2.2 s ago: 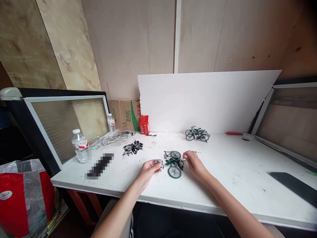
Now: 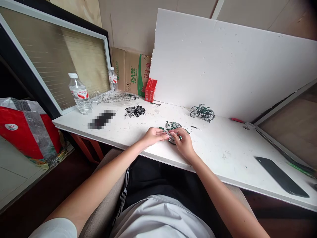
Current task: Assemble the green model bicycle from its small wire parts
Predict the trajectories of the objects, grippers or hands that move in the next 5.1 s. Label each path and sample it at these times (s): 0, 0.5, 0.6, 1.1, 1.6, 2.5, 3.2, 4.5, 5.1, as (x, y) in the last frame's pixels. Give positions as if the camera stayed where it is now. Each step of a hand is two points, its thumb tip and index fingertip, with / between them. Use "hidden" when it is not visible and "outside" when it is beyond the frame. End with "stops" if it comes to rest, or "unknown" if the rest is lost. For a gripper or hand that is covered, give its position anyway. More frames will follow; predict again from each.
right hand: (172, 132)/(169, 133) (172, 134)/(168, 135) (172, 134)/(169, 135) (170, 135)/(169, 134) (171, 135)/(169, 135) (170, 135)/(170, 136) (170, 136)/(169, 136) stops

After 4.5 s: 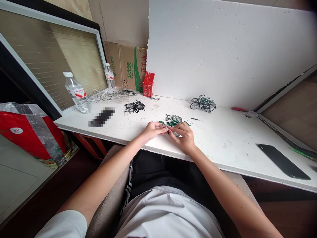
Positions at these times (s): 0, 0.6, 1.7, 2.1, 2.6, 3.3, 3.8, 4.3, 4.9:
small black screwdriver: (196, 119) (196, 119) (196, 119) (196, 119) (195, 118) (179, 116) (176, 119) stops
left hand: (170, 130)/(169, 128) (170, 131)/(169, 129) (169, 128)/(169, 127) (168, 126)/(169, 126) (167, 124)/(168, 124) (168, 125)/(169, 126) (170, 126)/(171, 127) stops
right hand: (170, 131)/(167, 129) (170, 130)/(167, 129) (167, 133)/(169, 126) (183, 119)/(181, 116) (193, 112)/(197, 120) (180, 115)/(181, 115) (178, 118)/(178, 117) (177, 119)/(176, 118) (176, 121)/(174, 118)

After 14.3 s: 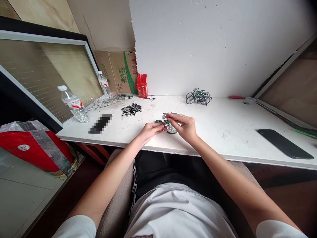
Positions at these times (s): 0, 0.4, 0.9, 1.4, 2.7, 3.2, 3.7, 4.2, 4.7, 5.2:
small silver wire bicycle part: (162, 126) (162, 126) (163, 125) (158, 121) stops
left hand: (165, 126)/(166, 125) (165, 127)/(167, 125) (166, 126)/(167, 124) (162, 123)/(160, 120) stops
right hand: (169, 120)/(166, 116) (168, 120)/(169, 119) (169, 119)/(172, 119) (168, 125)/(165, 123) (165, 120)/(166, 129) (167, 120)/(166, 126) (165, 126)/(163, 126) (164, 124)/(161, 130) (165, 123)/(162, 128) (165, 126)/(164, 130)

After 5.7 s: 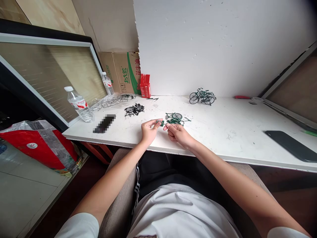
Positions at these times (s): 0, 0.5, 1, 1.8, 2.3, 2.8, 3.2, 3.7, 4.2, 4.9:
small black screwdriver: (166, 124) (166, 123) (165, 125) (164, 126) (167, 125) (166, 126) (166, 126) (174, 117) (186, 116) (189, 119)
small silver wire bicycle part: (158, 122) (159, 121) (158, 122) (158, 121) (160, 121) (160, 123) (160, 122) (160, 118) (164, 119) (170, 117)
left hand: (163, 121)/(162, 119) (163, 121)/(163, 119) (163, 121)/(163, 120) (162, 121)/(163, 119) (163, 121)/(163, 119) (163, 122)/(163, 120) (163, 122)/(163, 120) (163, 118)/(163, 117) (168, 120)/(167, 118) (172, 122)/(170, 114)
right hand: (167, 123)/(165, 131) (166, 123)/(168, 130) (168, 129)/(167, 127) (166, 125)/(166, 132) (169, 127)/(170, 131) (166, 125)/(168, 135) (165, 127)/(171, 133) (174, 115)/(179, 125) (169, 126)/(182, 125) (177, 121)/(189, 128)

